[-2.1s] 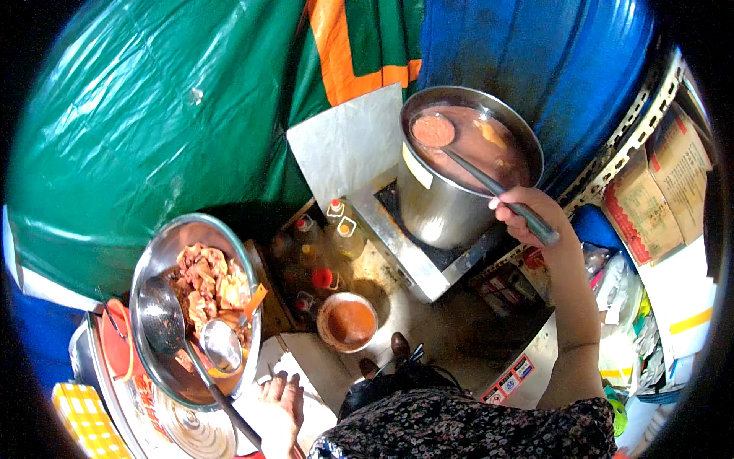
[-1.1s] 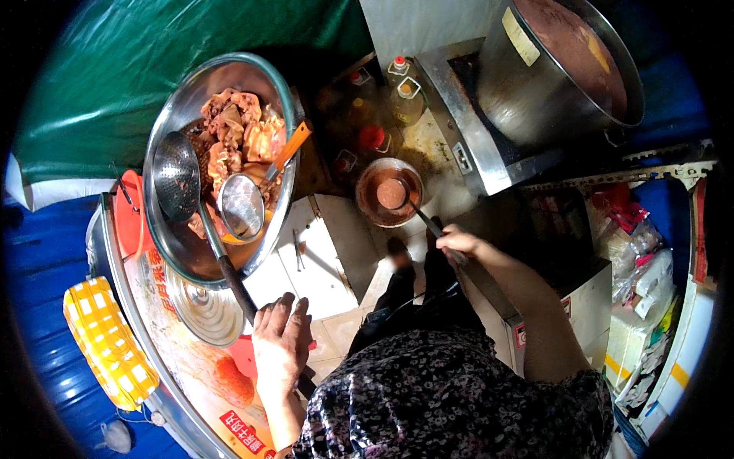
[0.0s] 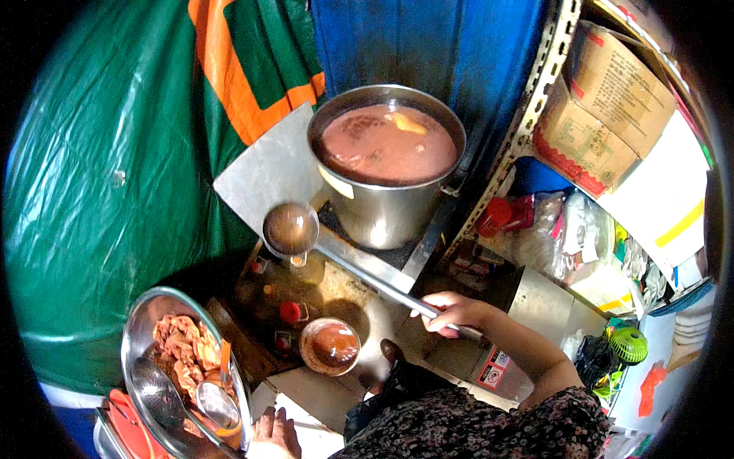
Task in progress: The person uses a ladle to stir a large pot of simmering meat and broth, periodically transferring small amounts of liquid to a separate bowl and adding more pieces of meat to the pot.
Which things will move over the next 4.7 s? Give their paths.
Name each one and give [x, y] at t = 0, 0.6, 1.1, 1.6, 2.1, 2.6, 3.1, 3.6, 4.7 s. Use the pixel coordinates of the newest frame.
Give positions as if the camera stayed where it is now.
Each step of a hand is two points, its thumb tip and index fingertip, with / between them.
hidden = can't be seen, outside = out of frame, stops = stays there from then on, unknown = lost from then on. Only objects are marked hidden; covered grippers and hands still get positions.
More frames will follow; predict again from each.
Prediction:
long-handled steel ladle: [373, 281] [446, 172] [443, 165] [443, 158] [471, 156] [465, 135] [460, 135] [448, 149] [452, 188]
left hand: [272, 427]/[268, 412] [288, 405]/[286, 391] [283, 406]/[278, 389] [285, 397]/[278, 384] [283, 396]/[277, 384] [281, 394]/[277, 381] [282, 394]/[279, 381] [287, 396]/[281, 384] [282, 391]/[277, 382]
right hand: [432, 330]/[416, 318] [473, 212]/[479, 205] [492, 191]/[490, 186] [495, 188]/[491, 179] [507, 177]/[495, 157] [498, 160]/[488, 135] [486, 154]/[480, 131] [496, 176]/[493, 166] [501, 213]/[494, 198]

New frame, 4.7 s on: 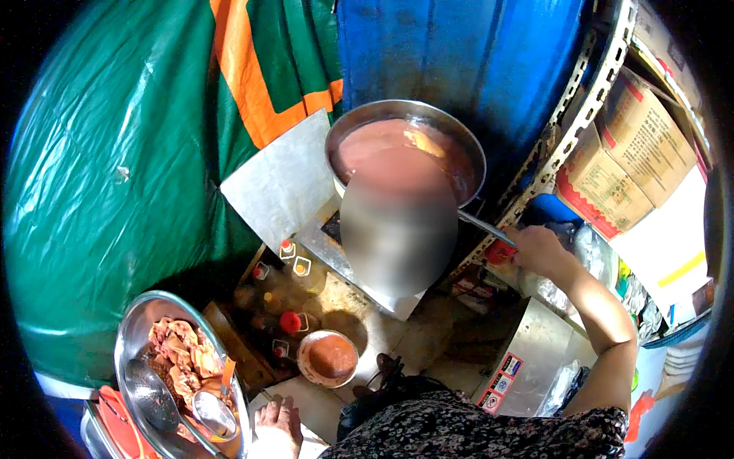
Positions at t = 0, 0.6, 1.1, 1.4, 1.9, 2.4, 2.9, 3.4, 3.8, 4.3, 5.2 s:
long-handled steel ladle: [475, 221] [446, 154] [409, 130] [398, 131] [383, 138] [377, 151] [379, 176] [396, 180] [406, 195] [381, 303] [349, 362]
left hand: [288, 412]/[283, 402] [290, 412]/[287, 400] [286, 421]/[278, 408] [282, 422]/[275, 405] [290, 421]/[279, 406] [295, 419]/[287, 405] [301, 427]/[292, 415] [301, 433]/[294, 419] [301, 440]/[293, 427] [291, 454]/[283, 442] outside
right hand: [521, 252]/[515, 235] [453, 176]/[452, 179] [405, 136]/[405, 136] [389, 138]/[390, 137] [378, 142]/[381, 143] [378, 157]/[379, 159] [386, 178]/[384, 184] [408, 175]/[410, 187] [420, 196]/[421, 208] [429, 316]/[416, 317] [378, 376]/[377, 371]

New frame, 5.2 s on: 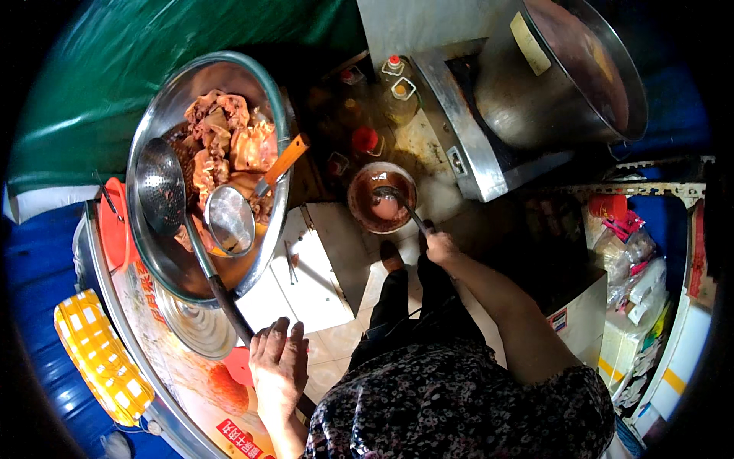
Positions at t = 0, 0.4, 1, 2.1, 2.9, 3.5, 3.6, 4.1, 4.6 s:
long-handled steel ladle: [413, 213] [414, 222] [588, 113] [588, 31] [577, 20] [569, 24] [571, 23] [582, 42] [618, 62]
left hand: [300, 344]/[298, 327] [290, 340]/[287, 324] [277, 325]/[275, 303] [324, 277]/[314, 249] [353, 271]/[340, 236] [334, 280]/[316, 242] [337, 278]/[323, 237] [327, 292]/[326, 254] [326, 307]/[314, 272]
right hand: [433, 246]/[435, 239] [427, 252]/[427, 250] [592, 216]/[581, 197] [574, 23]/[579, 24] [570, 13]/[570, 16] [567, 28]/[566, 34] [569, 30]/[569, 38] [588, 48]/[581, 47] [626, 71]/[624, 79]

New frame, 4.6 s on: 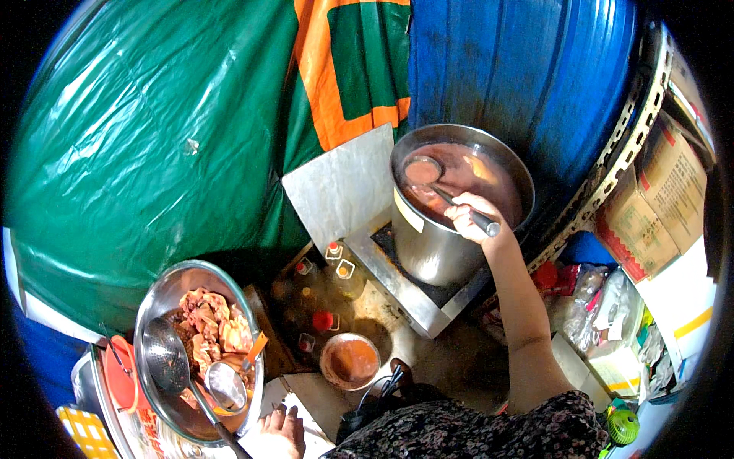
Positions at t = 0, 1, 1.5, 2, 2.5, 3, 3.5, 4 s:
long-handled steel ladle: [446, 196] [394, 368] [370, 374] [368, 372] [461, 275] [513, 228] [491, 204] [480, 188]
left hand: [291, 423]/[280, 404] [260, 452]/[254, 438] [262, 458]/[256, 446] [257, 452]/[252, 439] [260, 422]/[256, 408] [278, 396]/[275, 380] [277, 394]/[273, 379] [272, 394]/[268, 379]
right hand: [455, 198]/[455, 206] [420, 381]/[411, 386] [379, 396]/[383, 396] [376, 389]/[377, 390] [490, 332]/[479, 319] [530, 276]/[534, 264] [503, 230]/[500, 229] [497, 219]/[495, 216]

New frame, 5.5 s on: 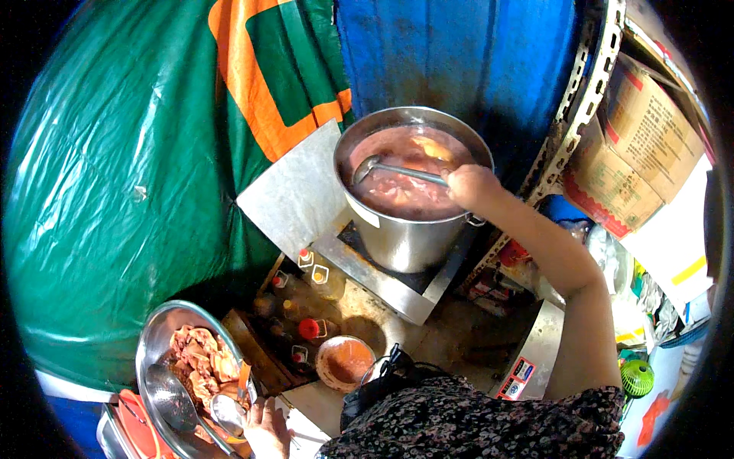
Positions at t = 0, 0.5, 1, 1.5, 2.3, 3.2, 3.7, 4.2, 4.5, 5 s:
long-handled steel ladle: [415, 173] [420, 194] [399, 181] [407, 188] [413, 186] [462, 147] [430, 145] [449, 138] [464, 147] [493, 179]
left hand: [273, 415]/[264, 400] [275, 410]/[270, 395] [272, 411]/[265, 398] [273, 408]/[266, 395] [279, 408]/[271, 395] [274, 404]/[269, 389] [276, 406]/[269, 393] [279, 403]/[275, 391] stops
right hand: [451, 182]/[453, 179] [450, 195]/[453, 195] [426, 181]/[425, 178] [434, 191]/[435, 190] [438, 196]/[442, 193] [474, 169]/[478, 169] [446, 161]/[449, 159] [473, 150]/[473, 154] [491, 164]/[490, 163] [530, 207]/[528, 191]

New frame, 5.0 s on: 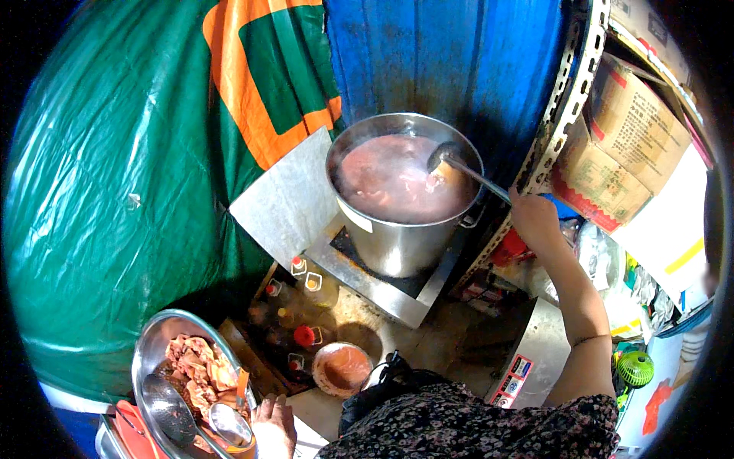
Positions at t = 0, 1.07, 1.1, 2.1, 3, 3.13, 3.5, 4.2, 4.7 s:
long-handled steel ladle: [482, 180] [498, 181] [498, 188] [490, 160] [475, 201] [473, 202] [462, 190] [471, 217] [475, 200]
left hand: [284, 412]/[280, 399] [303, 402]/[299, 389] [303, 402]/[299, 390] [309, 397]/[308, 384] [316, 394]/[314, 380] [319, 388]/[317, 374] [323, 375]/[323, 360] [310, 393]/[309, 380] [316, 382]/[317, 369]
right hand: [519, 206]/[516, 190] [530, 186]/[531, 184] [531, 187]/[531, 186] [521, 168]/[520, 167] [498, 213]/[499, 208] [496, 218]/[497, 212] [479, 206]/[480, 204] [492, 239]/[486, 222] [477, 211]/[476, 202]

